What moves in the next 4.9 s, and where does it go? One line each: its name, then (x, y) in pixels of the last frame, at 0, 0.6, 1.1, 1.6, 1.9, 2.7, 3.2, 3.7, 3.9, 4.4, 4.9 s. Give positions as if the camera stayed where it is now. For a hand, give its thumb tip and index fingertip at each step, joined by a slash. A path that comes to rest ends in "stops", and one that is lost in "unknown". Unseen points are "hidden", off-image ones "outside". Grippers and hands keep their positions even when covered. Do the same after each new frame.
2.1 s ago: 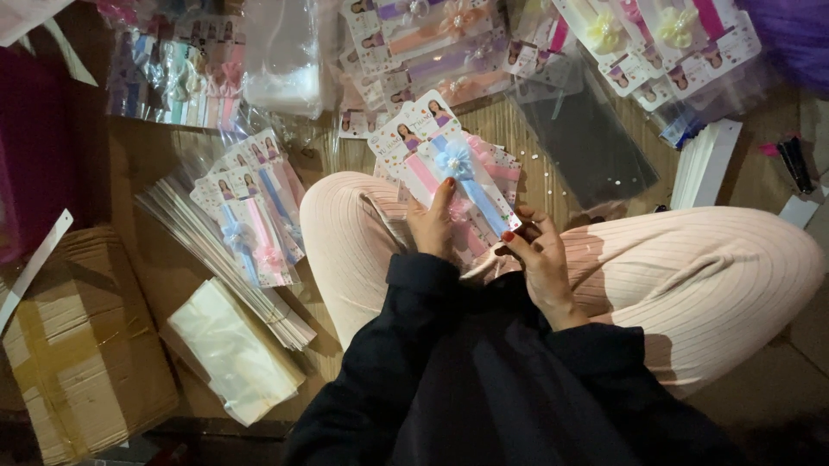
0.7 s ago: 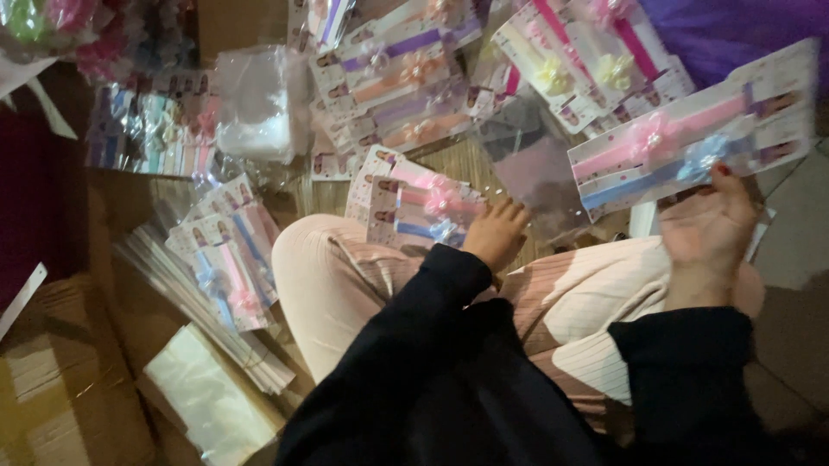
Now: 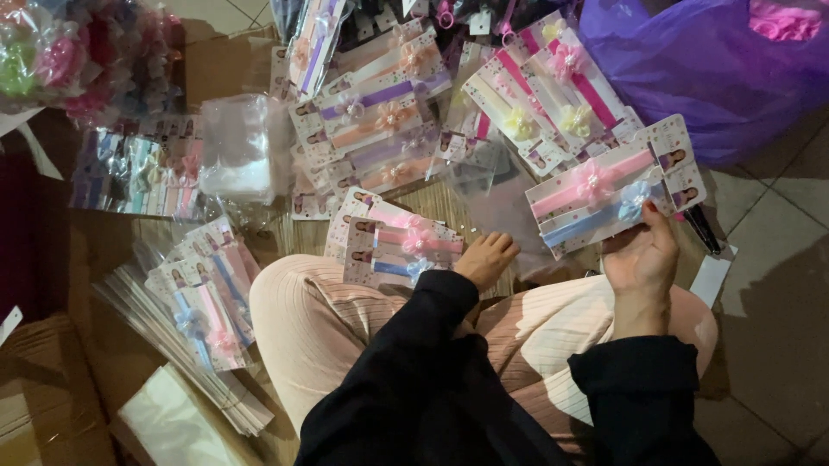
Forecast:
card with pink and blue flower headbands: (615, 189) (640, 192) (614, 210) (604, 240) (593, 231) (577, 220) (577, 222) (519, 230) (512, 225) (501, 239) (463, 275)
clear plastic sleeve: (508, 214) (486, 248) (446, 325) (440, 331) (433, 332) (429, 334) (430, 334) (425, 337) (425, 335) (427, 331) (431, 329)
left hand: (509, 259)/(511, 253) (444, 255)/(463, 248) (422, 307)/(436, 302) (419, 306)/(437, 300) (414, 303)/(433, 297) (407, 296)/(427, 284) (412, 295)/(431, 284) (424, 301)/(436, 305) (413, 295)/(428, 296) (418, 304)/(432, 283) (413, 275)/(411, 304)
right hand: (651, 204)/(645, 182) (660, 219)/(671, 188) (619, 270)/(677, 221) (615, 296)/(684, 254) (585, 294)/(648, 245) (577, 283)/(617, 224) (580, 284)/(627, 213) (522, 270)/(536, 244) (521, 257)/(528, 241) (504, 255)/(522, 215) (506, 234)/(515, 193)

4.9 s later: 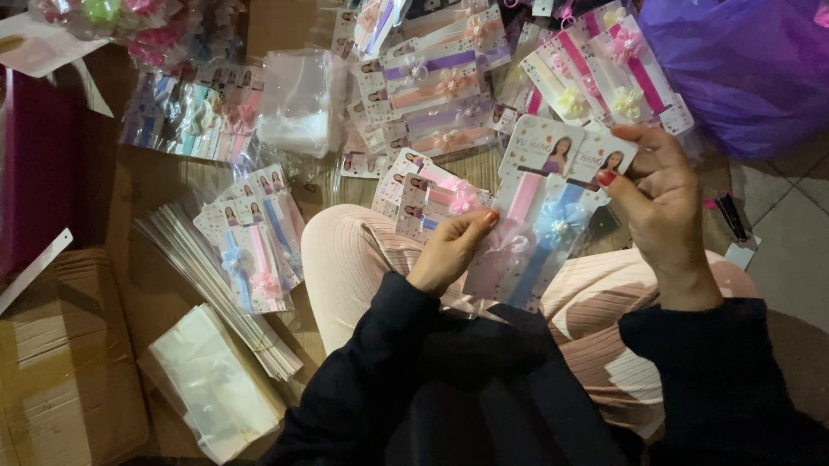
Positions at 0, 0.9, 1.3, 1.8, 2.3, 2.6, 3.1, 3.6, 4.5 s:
card with pink and blue flower headbands: (548, 214) (508, 252) (502, 255) (510, 237) (496, 248) (498, 228) (476, 231) (473, 237) (237, 285)
clear plastic sleeve: (525, 252) (508, 256) (502, 251) (510, 237) (497, 248) (498, 228) (478, 229) (475, 235) (237, 283)
left hand: (493, 216)/(487, 244) (503, 178)/(529, 175) (511, 157)/(539, 156) (515, 197)/(529, 185) (519, 200)/(528, 204) (493, 167)/(502, 165) (453, 159)/(453, 158) (443, 168)/(444, 175) (198, 252)/(192, 258)
right hand: (599, 173)/(615, 133) (582, 207)/(561, 189) (561, 228)/(553, 196) (578, 201)/(574, 191) (585, 214)/(562, 213) (609, 186)/(614, 139) (505, 319)/(503, 305) (498, 317)/(489, 300) (505, 271)/(494, 246)

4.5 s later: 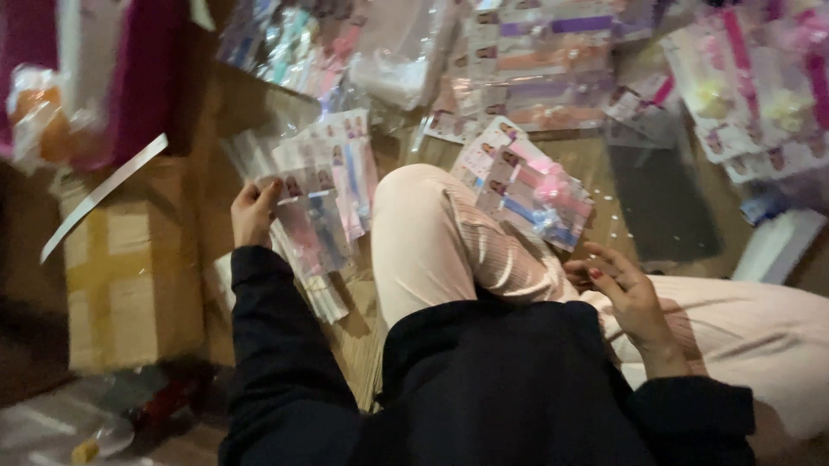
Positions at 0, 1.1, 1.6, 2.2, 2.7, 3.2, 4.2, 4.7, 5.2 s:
card with pink and blue flower headbands: (311, 223) (328, 225) stops
card with blue and pink flower headbands: (535, 197) (583, 192) (601, 195) (585, 216) (572, 208) (596, 231) (653, 212) (652, 223) (654, 236)
clear plastic sleeve: (311, 220) (328, 222) stops
left hand: (282, 181)/(275, 186) (513, 197)/(505, 191) (555, 201)/(547, 186) (556, 209)/(542, 198) (550, 199)/(532, 187) (560, 215)/(546, 205) (553, 263)/(555, 251) (553, 269)/(559, 256) (554, 281)/(558, 268)
right hand: (595, 272)/(588, 243) (619, 218)/(630, 218) (579, 235)/(584, 215) (577, 254)/(579, 230) (575, 273)/(575, 250) (593, 259)/(617, 219) (574, 256)/(591, 225) (589, 254)/(596, 236) (618, 240)/(626, 226)

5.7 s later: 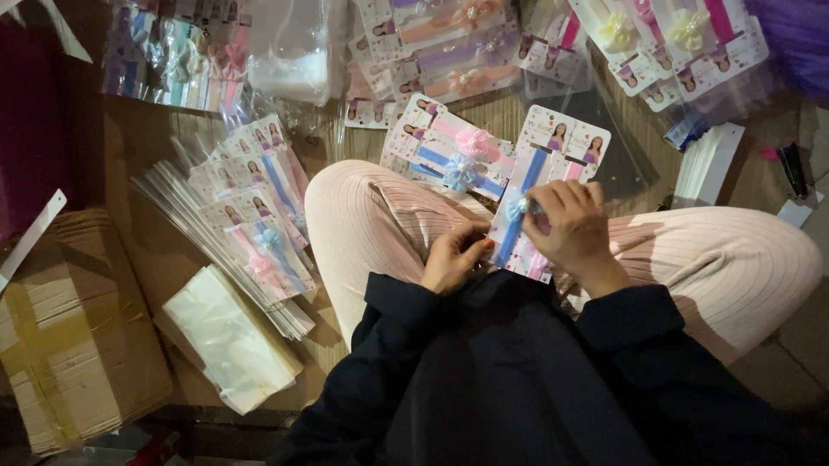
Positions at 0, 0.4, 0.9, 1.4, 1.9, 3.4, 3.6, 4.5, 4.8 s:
card with blue and pink flower headbands: (547, 194) (538, 179) (793, 136) (773, 130) (790, 130) (722, 127) (688, 135) (607, 189) (604, 190)
clear plastic sleeve: hidden hidden (592, 148) (589, 152) (619, 150) (564, 255) (561, 252) (565, 261) (572, 248)
left hand: (492, 241)/(494, 228) (489, 234)/(488, 220) (542, 213)/(546, 190) (570, 193)/(566, 198) (583, 156)/(589, 150) (548, 228)/(560, 235) (536, 215)/(545, 227) (544, 218)/(523, 241) (533, 201)/(531, 226)
right hand: (531, 212)/(533, 200) (559, 184)/(605, 147) (825, 157)/(828, 141) (792, 146)/(790, 131) (806, 150)/(801, 128) (729, 163)/(755, 201) (693, 164)/(692, 154) (623, 203)/(627, 191) (678, 148)/(711, 85)

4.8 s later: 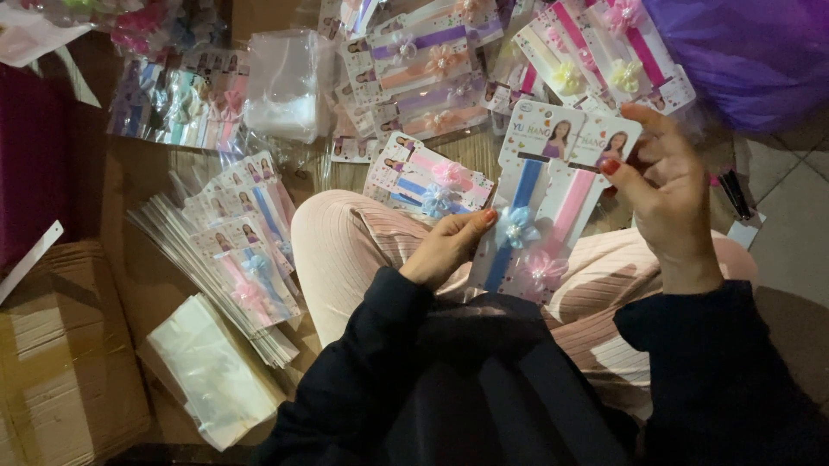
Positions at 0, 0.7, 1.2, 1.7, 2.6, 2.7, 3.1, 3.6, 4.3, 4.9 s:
card with blue and pink flower headbands: (549, 201) (519, 235) (514, 238) (527, 228) (523, 224) (522, 228) (520, 223) (511, 241) (506, 249) (491, 249)
clear plastic sleeve: (525, 252) (502, 263) (501, 261) (513, 259) (507, 259) (506, 262) (502, 258) (500, 262) (501, 259) (493, 240)
left hand: (492, 214)/(491, 236) (473, 199)/(495, 201) (489, 186)/(507, 200) (497, 184)/(517, 200) (504, 216)/(511, 205) (505, 216)/(512, 203) (502, 219)/(513, 204) (499, 204)/(515, 198) (499, 201)/(516, 205) (510, 157)/(532, 161)
right hand: (605, 163)/(624, 110) (595, 189)/(601, 176) (589, 199)/(579, 174) (598, 178)/(591, 160) (587, 168)/(582, 159) (587, 175)/(579, 165) (590, 172)/(586, 161) (578, 193)/(571, 181) (569, 199)/(562, 189) (548, 218)/(539, 205)

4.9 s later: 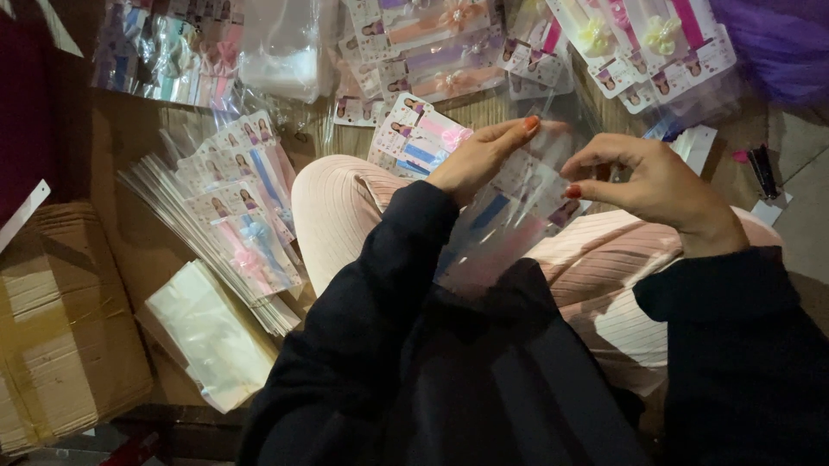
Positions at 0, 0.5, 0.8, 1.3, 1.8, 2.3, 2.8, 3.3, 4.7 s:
card with blue and pink flower headbands: (505, 223) (503, 218) (498, 203) (501, 203) (206, 214) (270, 236) (257, 195) (241, 208) (243, 211)
clear plastic sleeve: (509, 214) (509, 207) (502, 190) (502, 198) (201, 210) (269, 231) (254, 193) (238, 206) (240, 208)
left hand: (533, 123)/(556, 127) (532, 109)/(559, 110) (471, 89)/(506, 84) (472, 191)/(476, 189) (189, 231)/(175, 235) (254, 229)/(211, 242) (258, 190)/(218, 210) (230, 200)/(185, 208) (454, 283)/(457, 265)
right hand: (571, 191)/(561, 177) (568, 178)/(558, 154) (545, 167)/(539, 165) (549, 160)/(547, 153) (581, 159)/(571, 150) (573, 168)/(564, 159) (529, 186)/(550, 157) (535, 184)/(541, 175) (484, 168)/(482, 153)

